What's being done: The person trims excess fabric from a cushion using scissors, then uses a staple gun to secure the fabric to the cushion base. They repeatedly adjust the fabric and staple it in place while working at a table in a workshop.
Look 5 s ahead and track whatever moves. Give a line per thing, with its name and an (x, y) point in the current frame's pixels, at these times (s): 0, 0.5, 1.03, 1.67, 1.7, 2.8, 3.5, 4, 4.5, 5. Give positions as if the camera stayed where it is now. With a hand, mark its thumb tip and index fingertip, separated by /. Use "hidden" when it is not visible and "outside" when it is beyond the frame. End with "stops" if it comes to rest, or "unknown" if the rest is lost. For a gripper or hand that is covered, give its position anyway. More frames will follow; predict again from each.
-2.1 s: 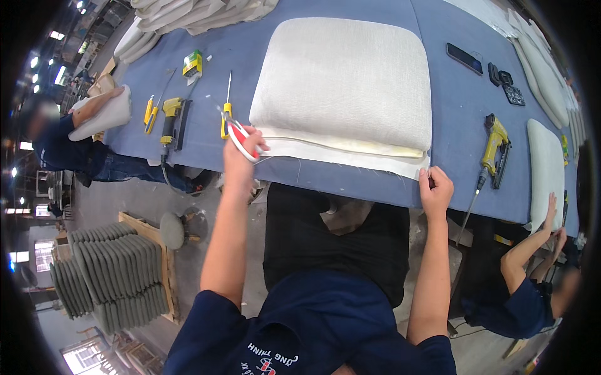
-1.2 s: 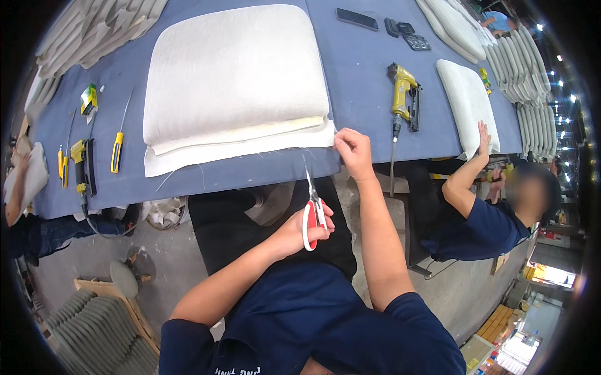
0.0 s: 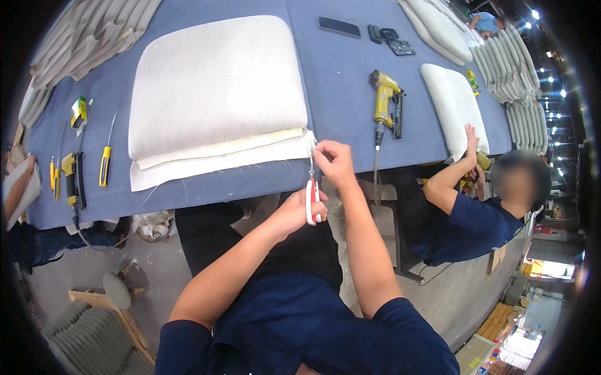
red and white scissors: (312, 190) (310, 186) (309, 189) (309, 183) (309, 182) (267, 195) (160, 224) (119, 176) (115, 168) (118, 155)
left hand: (325, 208)/(325, 201) (321, 203)/(324, 198) (321, 201)/(323, 200) (324, 192)/(326, 194) (324, 192)/(326, 194) (276, 212)/(266, 205) (170, 241)/(160, 234) (137, 178)/(129, 176) (132, 174)/(123, 173) (134, 161)/(126, 160)
right hand: (314, 153)/(318, 155) (315, 153)/(318, 157) (316, 152)/(319, 156) (316, 152)/(318, 155) (316, 152)/(318, 155) (305, 184)/(308, 187) (237, 269)/(241, 264) (229, 261)/(231, 257) (140, 180)/(139, 190) (139, 183)/(143, 193)

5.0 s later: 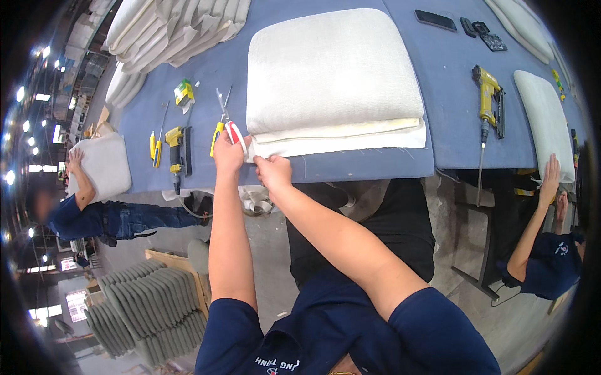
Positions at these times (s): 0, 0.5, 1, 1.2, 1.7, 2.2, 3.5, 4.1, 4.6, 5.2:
red and white scissors: (232, 130) (246, 198) (257, 196) (257, 196) (255, 197) (253, 195) (253, 182) (253, 183) (255, 180) (247, 182)
left hand: (249, 137)/(240, 136) (259, 199)/(256, 203) (267, 206)/(262, 207) (265, 204)/(263, 206) (263, 205)/(262, 207) (262, 204)/(261, 207) (261, 195)/(259, 195) (261, 194)/(260, 195) (263, 191)/(263, 193) (261, 187)/(262, 193)

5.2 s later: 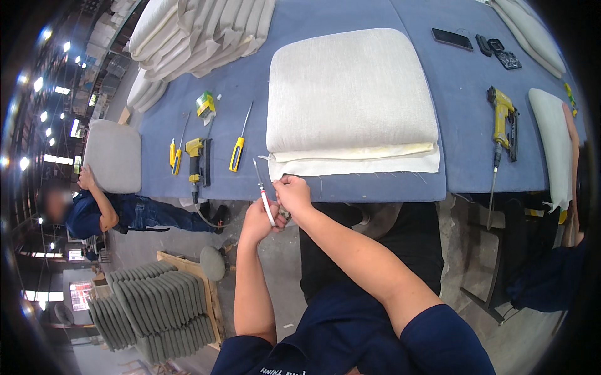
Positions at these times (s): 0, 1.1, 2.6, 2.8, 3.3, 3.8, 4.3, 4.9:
red and white scissors: (264, 197) (249, 155) (252, 151) (251, 152) (249, 152) (257, 149) (252, 160) (251, 163)
left hand: (277, 203)/(278, 208) (257, 160)/(246, 171) (264, 167)/(256, 160) (265, 167)/(257, 161) (268, 166)/(262, 161) (267, 166)/(265, 170) (248, 168)/(246, 164) (263, 168)/(258, 163)
right hand: (274, 182)/(274, 188) (457, 159)/(457, 159) (458, 161)/(458, 162) (458, 162)/(459, 162) (458, 162)/(458, 162) (457, 163)/(458, 163) (454, 162)/(456, 163) (433, 163)/(436, 164)

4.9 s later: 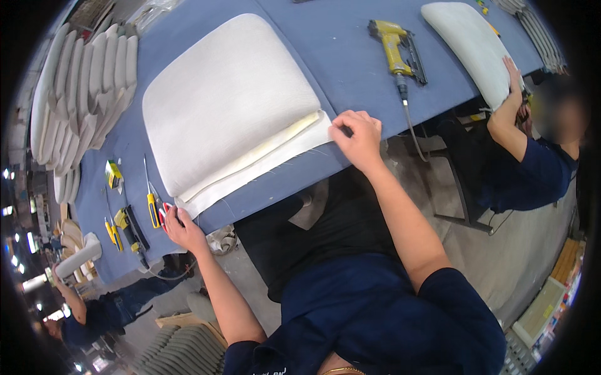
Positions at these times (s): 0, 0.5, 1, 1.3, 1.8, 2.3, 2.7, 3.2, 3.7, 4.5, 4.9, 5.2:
red and white scissors: (165, 214) (165, 220) (165, 227) (165, 227) (165, 227) (165, 227) (165, 227) (165, 227) (165, 227) (165, 227) hidden hidden
light gray fabric-covered cushion: (231, 114) (226, 108) (264, 165) (259, 164) (242, 158) (274, 137) (304, 109) hidden (167, 118) (199, 105) (241, 132) (263, 128)
left hand: (180, 210)/(175, 208) (163, 173)/(171, 173) (195, 245)/(204, 236) (188, 245)/(182, 228) (185, 291)/(145, 258) (233, 338)/(233, 284) (267, 205)/(287, 202) (112, 307)/(109, 270) (99, 273)/(110, 237) outside outside outside
right hand: (330, 129)/(335, 128) (293, 93)/(315, 96) (351, 213)/(359, 203) (350, 211)/(346, 193) (344, 193)/(357, 179) outside/(213, 346) outside unknown

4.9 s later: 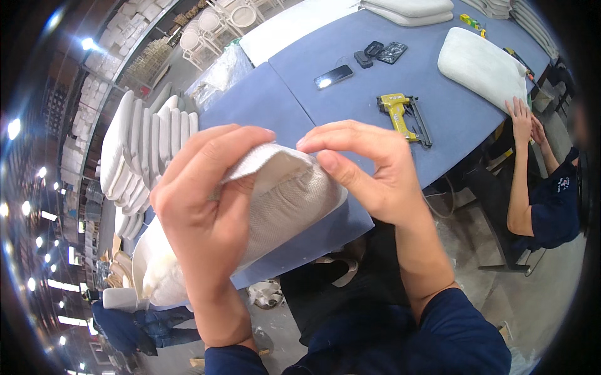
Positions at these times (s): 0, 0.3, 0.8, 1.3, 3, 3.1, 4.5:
light gray fabric-covered cushion: (258, 214) (268, 214) (257, 212) (243, 236) (258, 212) (257, 212) (271, 212)
left hand: (251, 157)/(255, 137) (256, 165)/(261, 142) (216, 169)/(211, 147) (164, 311)/(162, 290) (217, 249)/(216, 249) (217, 247)/(215, 248) (363, 293)/(364, 289)
right hand: (315, 169)/(309, 148) (320, 169)/(313, 155) (325, 162)/(308, 162) (350, 190)/(318, 191) (346, 202)/(350, 183) (346, 201)/(348, 182) (346, 235)/(349, 238)

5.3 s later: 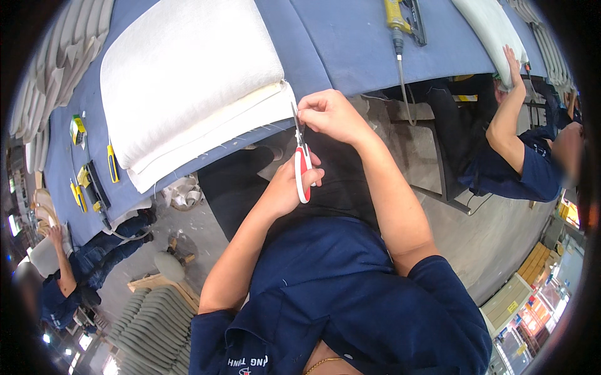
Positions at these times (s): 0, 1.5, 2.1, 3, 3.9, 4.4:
red and white scissors: (301, 161) (296, 153) (294, 147) (289, 163) (122, 190) (127, 174)
left hand: (319, 172)/(318, 165) (316, 159)/(315, 160) (315, 155)/(314, 158) (302, 176)/(297, 178) (138, 181)/(131, 186) (135, 180)/(128, 178)
right hand: (301, 115)/(299, 123) (301, 118)/(303, 126) (302, 118)/(304, 126) (303, 119)/(309, 127) (155, 192)/(160, 199) (144, 183)/(151, 188)

